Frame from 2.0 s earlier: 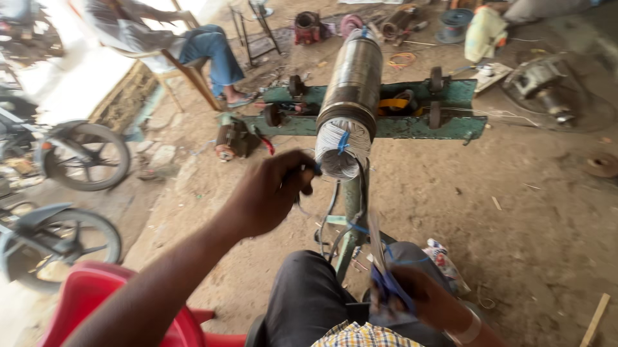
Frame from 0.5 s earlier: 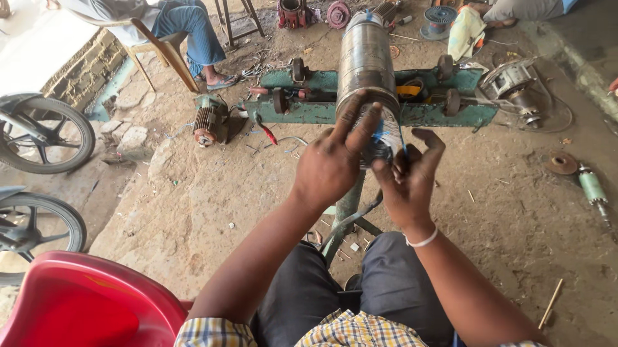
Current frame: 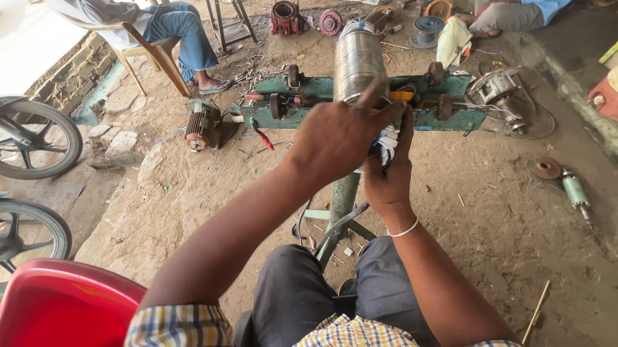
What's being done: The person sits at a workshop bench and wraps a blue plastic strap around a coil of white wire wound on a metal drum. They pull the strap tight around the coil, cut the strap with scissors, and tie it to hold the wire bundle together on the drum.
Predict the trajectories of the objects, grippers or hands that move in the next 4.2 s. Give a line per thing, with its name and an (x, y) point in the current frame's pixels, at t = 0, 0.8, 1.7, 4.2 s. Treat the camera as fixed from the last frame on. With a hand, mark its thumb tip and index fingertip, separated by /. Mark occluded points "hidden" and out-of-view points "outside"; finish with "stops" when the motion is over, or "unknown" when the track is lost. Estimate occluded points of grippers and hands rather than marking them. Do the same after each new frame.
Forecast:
thick black cable: (348, 218) (348, 218) (423, 169) (389, 184)
left hand: (365, 138)/(397, 107) (357, 157)/(348, 116) (375, 159)/(391, 126) (422, 122)/(406, 102)
right hand: (372, 148)/(410, 111) (369, 168)/(383, 86) (390, 182)/(432, 181) (308, 115)/(307, 78)

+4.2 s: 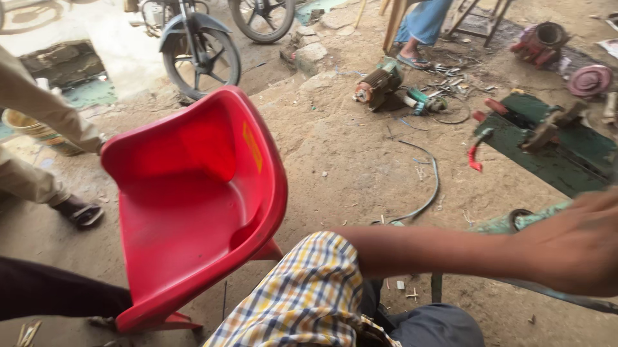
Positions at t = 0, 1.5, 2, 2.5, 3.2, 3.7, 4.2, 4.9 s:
thick black cable: (570, 297) (549, 280) (560, 294) stops
left hand: outside (595, 248)/outside (570, 234)/outside (549, 224)/outside (554, 219)/outside (554, 223)/outside (565, 224)/outside (560, 225)/outside
right hand: (533, 161)/(574, 130) (591, 257)/outside (582, 266)/outside outside outside outside outside outside

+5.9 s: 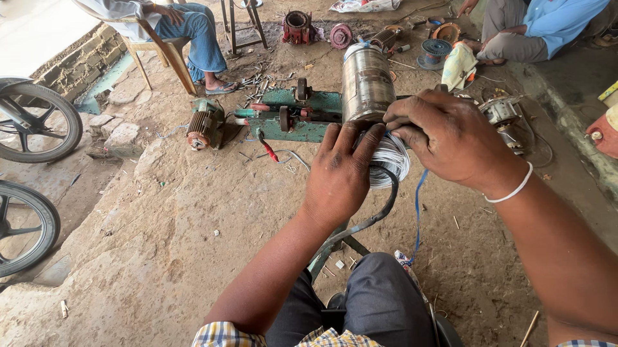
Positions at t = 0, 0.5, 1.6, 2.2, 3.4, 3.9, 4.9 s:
blue plastic strap: (421, 183) (426, 183) (408, 213) (438, 181) (424, 156) (427, 161) (415, 165)
left hand: (364, 159)/(380, 121) (367, 159)/(381, 121) (367, 158)/(381, 121) (382, 173)/(403, 141) (376, 168)/(394, 150) (380, 173)/(381, 129) (359, 160)/(374, 108)
right hand: (398, 134)/(391, 112) (401, 133)/(390, 110) (438, 195)/(443, 193) (468, 174)/(460, 166) (404, 183)/(410, 160) (471, 121)/(470, 109) (429, 132)/(414, 115)

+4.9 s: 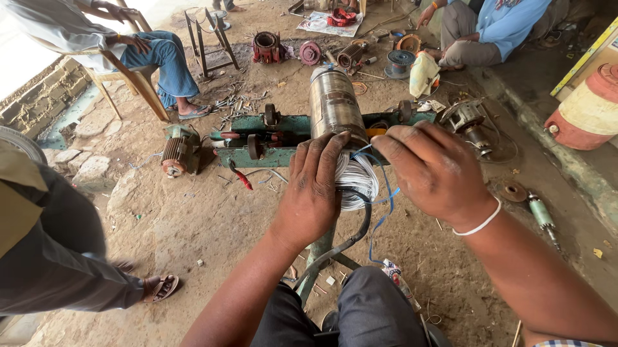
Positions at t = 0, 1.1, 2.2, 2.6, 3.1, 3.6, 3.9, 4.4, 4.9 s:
left hand: (332, 182)/(340, 132) (338, 178)/(347, 135) (352, 182)/(367, 153) (357, 181)/(371, 156) (362, 181)/(372, 158) (359, 181)/(371, 157) (360, 184)/(368, 157) (359, 191)/(378, 163) (358, 191)/(374, 161)
right hand: (395, 150)/(379, 135) (374, 151)/(350, 100) (385, 201)/(397, 188) (381, 194)/(385, 187) (366, 203)/(380, 194) (369, 198)/(387, 195) (360, 207)/(360, 209) (400, 165)/(401, 137) (384, 202)/(385, 204)

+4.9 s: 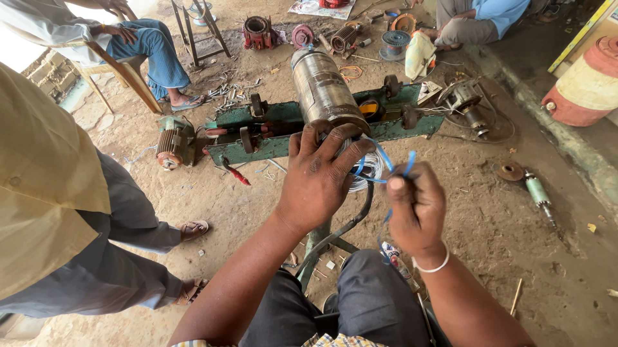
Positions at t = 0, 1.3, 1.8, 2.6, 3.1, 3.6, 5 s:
blue plastic strap: (388, 169) hidden hidden (409, 181) (397, 194) (384, 208) (392, 161)
left hand: (351, 175)/(367, 144) (398, 178)/(414, 163) unknown
right hand: (377, 185)/(379, 188) (393, 175)/(400, 170) unknown

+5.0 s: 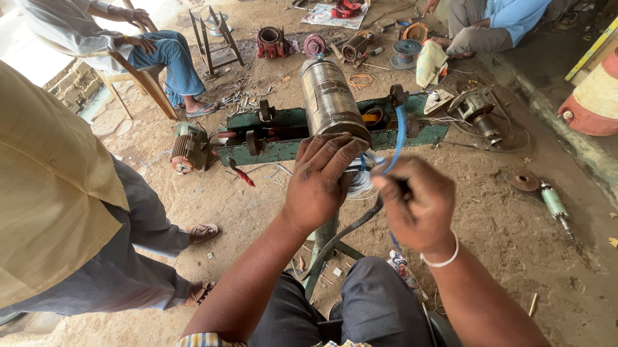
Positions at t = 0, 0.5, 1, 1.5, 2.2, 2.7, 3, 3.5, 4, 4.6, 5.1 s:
blue plastic strap: (388, 164) (410, 159) (396, 164) (392, 182) (380, 171) (386, 191) (390, 192) (371, 185) (378, 188) (356, 176) (381, 190)
thick black cable: (367, 216) (367, 216) (367, 216) (384, 214) (376, 206) (374, 217) (376, 218) (361, 225) (359, 227) (355, 227) hidden
left hand: (350, 172)/(361, 142) (359, 176)/(369, 154) (352, 172)/(361, 154) (353, 170)/(357, 157) (352, 168)/(357, 158) (349, 167)/(357, 156) (353, 169)/(370, 148) (350, 166)/(363, 149) (350, 166)/(362, 149) (354, 195)/(364, 184) (369, 202)/(391, 182)
right hand: (376, 174)/(377, 168) (402, 168)/(402, 163) (395, 176)/(406, 170) (380, 196)/(389, 181) (375, 188)/(379, 171) (380, 204)/(378, 198) (384, 203)/(376, 197) (395, 187)/(364, 184) (373, 190)/(367, 189) (370, 190)/(362, 183) (366, 192)/(363, 184)

